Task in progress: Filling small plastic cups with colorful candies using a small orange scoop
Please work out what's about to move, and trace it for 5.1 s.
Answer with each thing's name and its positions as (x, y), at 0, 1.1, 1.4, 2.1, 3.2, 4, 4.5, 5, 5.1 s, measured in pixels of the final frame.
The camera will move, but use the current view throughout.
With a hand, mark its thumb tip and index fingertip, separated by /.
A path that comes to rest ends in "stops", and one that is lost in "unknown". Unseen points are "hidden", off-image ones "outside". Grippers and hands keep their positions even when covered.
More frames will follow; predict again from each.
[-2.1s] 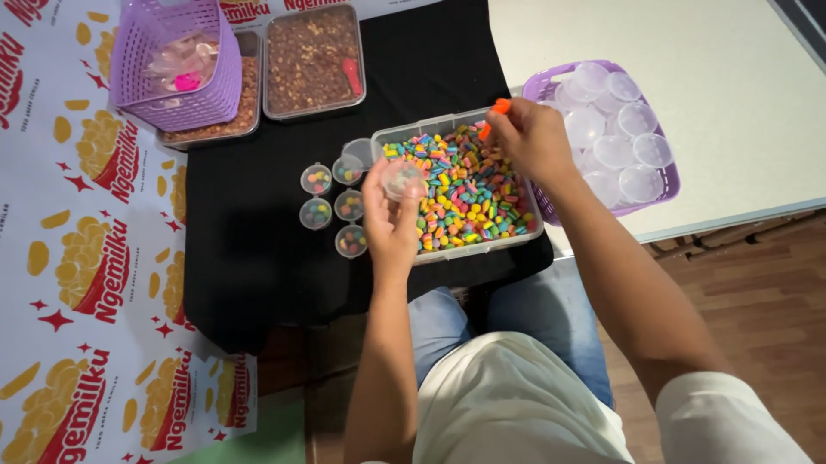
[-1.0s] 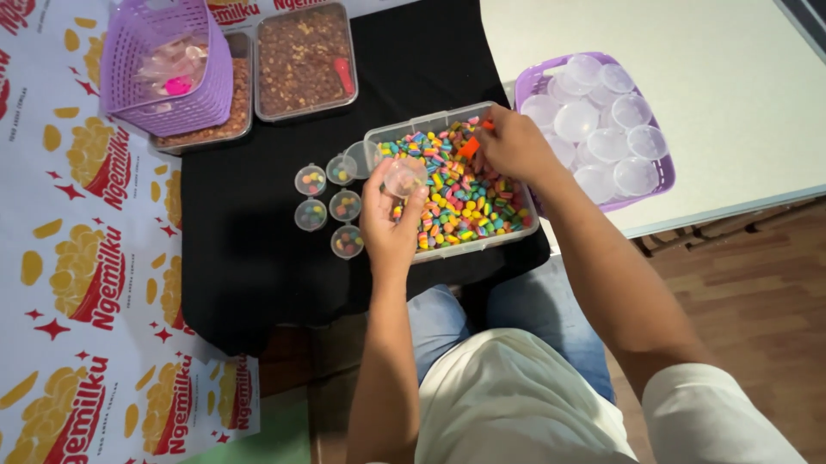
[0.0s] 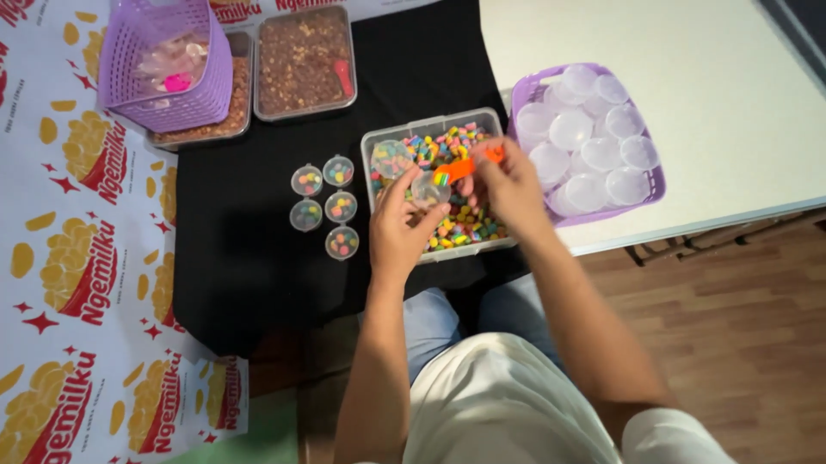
small orange scoop: (466, 166) (471, 182) (467, 185) (459, 187) (460, 201) (463, 198) (459, 199) (465, 190) (466, 189)
small clear plastic cup with hinged lid: (430, 189) (439, 196) (437, 193) (433, 196) (406, 187) stops
left hand: (445, 205)/(414, 167) (452, 213)/(426, 171) (453, 212)/(427, 169) (456, 214)/(423, 170) (425, 195)/(388, 165) (428, 197)/(390, 166) stops
right hand: (478, 156)/(471, 149) (480, 174)/(474, 168) (475, 178)/(468, 172) (470, 186)/(461, 182) (461, 198)/(456, 194) (467, 193)/(460, 189) (459, 192)/(455, 198) (479, 180)/(465, 180) (480, 179)/(466, 177)

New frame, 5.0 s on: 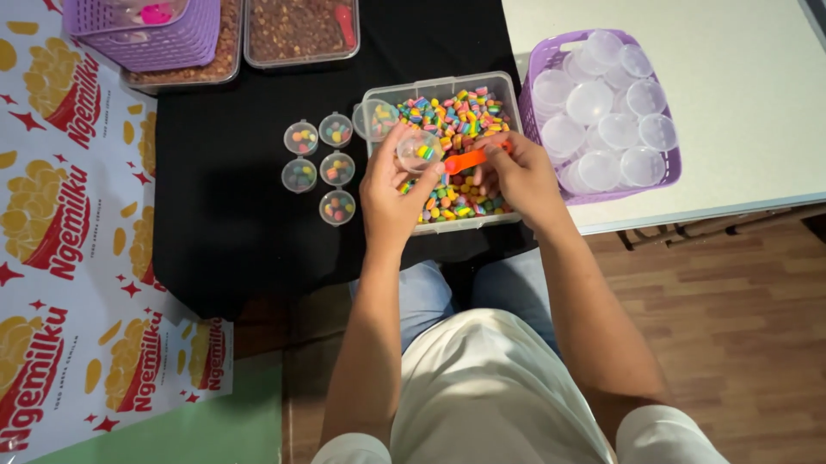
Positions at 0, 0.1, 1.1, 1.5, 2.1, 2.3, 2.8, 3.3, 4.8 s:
small orange scoop: (474, 157) (475, 156) (491, 140) (486, 142) (481, 147) (480, 149) (474, 152) (470, 156) (492, 135)
small clear plastic cup with hinged lid: (418, 151) (420, 152) (431, 157) (440, 161) (445, 166) (447, 167) (448, 168) (447, 167) (423, 151)
left hand: (439, 164)/(397, 122) (441, 166)/(400, 123) (453, 174)/(416, 128) (458, 180)/(429, 129) (465, 189)/(439, 134) (463, 188)/(440, 135) (462, 188)/(439, 134) (464, 189)/(441, 136) (440, 165)/(408, 124)
right hand: (490, 148)/(475, 146) (492, 147)/(476, 144) (512, 134)/(501, 126) (506, 134)/(496, 125) (500, 137)/(488, 130) (498, 139)/(487, 132) (490, 144)/(476, 137) (484, 148)/(471, 143) (506, 138)/(499, 125)

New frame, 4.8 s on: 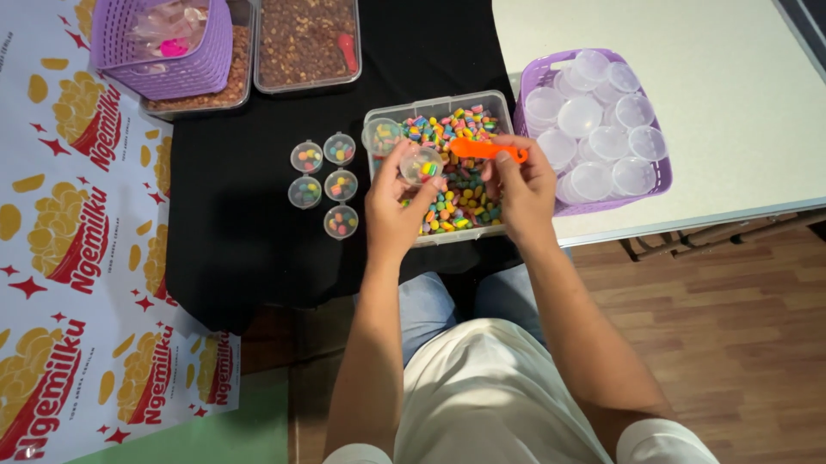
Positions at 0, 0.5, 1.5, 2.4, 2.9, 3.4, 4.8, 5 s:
small orange scoop: (487, 150) (459, 161) (464, 111) (480, 118) (492, 155) (477, 172) (473, 155) (478, 145)
right hand: (500, 152)/(493, 140) (462, 163)/(451, 153) (468, 100)/(462, 105) (485, 96)/(489, 107) (494, 148)/(495, 142) (482, 164)/(479, 164) (487, 144)/(478, 145) (494, 131)/(480, 130)

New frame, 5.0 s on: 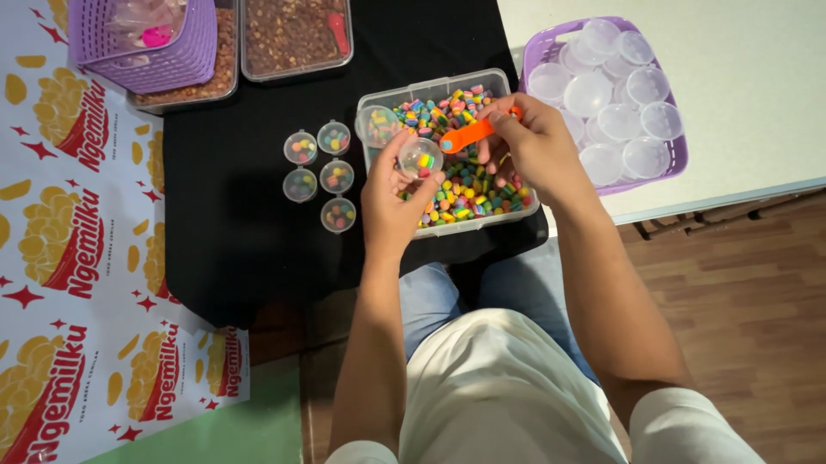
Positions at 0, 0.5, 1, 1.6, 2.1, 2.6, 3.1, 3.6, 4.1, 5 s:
small orange scoop: (476, 131) (472, 145) (472, 152) (472, 153) (469, 155) (469, 158) (461, 160) (479, 148) (478, 144) (427, 126)
small clear plastic cup with hinged lid: (419, 159) (426, 161) (435, 168) (438, 170) (438, 172) (441, 169) (439, 172) (430, 163) (406, 154) (387, 150)
left hand: (440, 174)/(402, 130) (444, 179)/(410, 134) (460, 188)/(429, 141) (461, 189)/(432, 141) (463, 190)/(433, 141) (465, 191)/(437, 142) (464, 192)/(435, 142) (451, 177)/(415, 132) (423, 166)/(382, 130) (409, 161)/(364, 131)
right hand: (494, 116)/(479, 115) (491, 134)/(476, 132) (490, 140)/(479, 136) (488, 141)/(476, 139) (485, 143)/(474, 140) (482, 148)/(470, 145) (474, 155)/(460, 150) (497, 143)/(485, 136) (484, 148)/(480, 137) (430, 128)/(424, 122)

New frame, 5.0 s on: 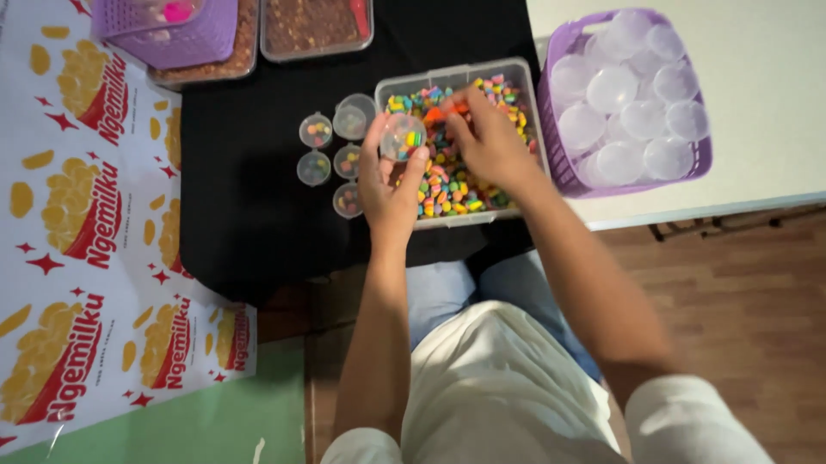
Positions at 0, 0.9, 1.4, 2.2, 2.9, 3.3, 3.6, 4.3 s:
small orange scoop: (444, 113) (465, 133) (465, 124) (470, 122) (482, 108) (482, 137) (481, 140) (479, 145)
small clear plastic cup with hinged lid: (403, 137) (415, 136) (409, 134) (411, 135) (423, 141) (443, 151) (453, 156) (454, 157)
left hand: (424, 149)/(381, 116) (435, 150)/(393, 112) (427, 148)/(385, 112) (429, 148)/(392, 114) (442, 152)/(407, 113) (466, 167)/(438, 124) (471, 175)/(448, 128) (472, 177)/(447, 128)
right hand: (447, 116)/(442, 110) (466, 133)/(460, 130) (469, 118)/(463, 113) (482, 111)/(474, 108) (500, 96)/(487, 92) (502, 129)/(490, 123) (498, 133)/(489, 126) (494, 139)/(483, 131)

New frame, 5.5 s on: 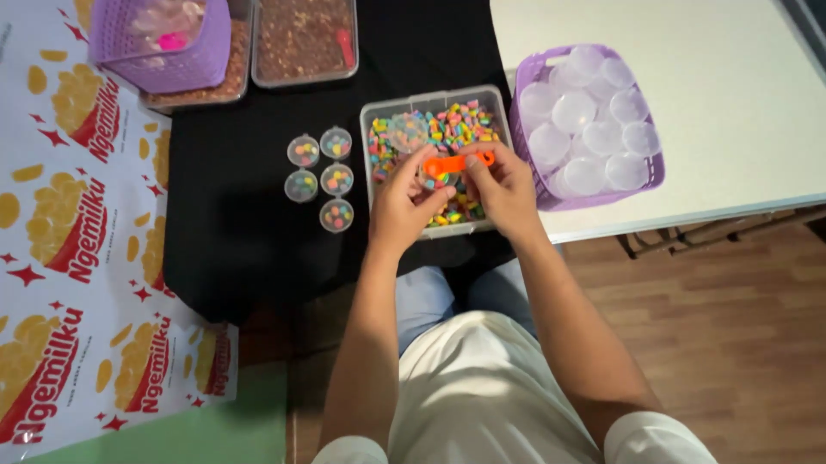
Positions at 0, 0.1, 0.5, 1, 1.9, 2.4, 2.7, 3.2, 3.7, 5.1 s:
small orange scoop: (457, 162) (456, 163) (455, 164) (454, 164) (487, 137) (489, 150) (476, 173) (461, 173) (477, 184) (478, 172)
small clear plastic cup with hinged lid: (436, 174) (437, 174) (437, 173) (435, 172) (415, 157) (411, 156) (411, 156) (413, 158) (411, 157) (405, 155)
left hand: (453, 190)/(432, 146) (454, 189)/(432, 145) (452, 189)/(430, 143) (450, 188)/(426, 142) (431, 170)/(401, 134) (428, 168)/(399, 134) (427, 168)/(399, 137) (432, 170)/(402, 136) (427, 170)/(401, 136) (422, 164)/(394, 135)
right hand: (470, 158)/(460, 151) (469, 157)/(458, 151) (468, 159)/(456, 154) (465, 163)/(455, 156) (491, 139)/(495, 129) (502, 149)/(496, 140) (481, 168)/(475, 165) (465, 172)/(458, 164) (482, 173)/(476, 175) (487, 167)/(486, 160)

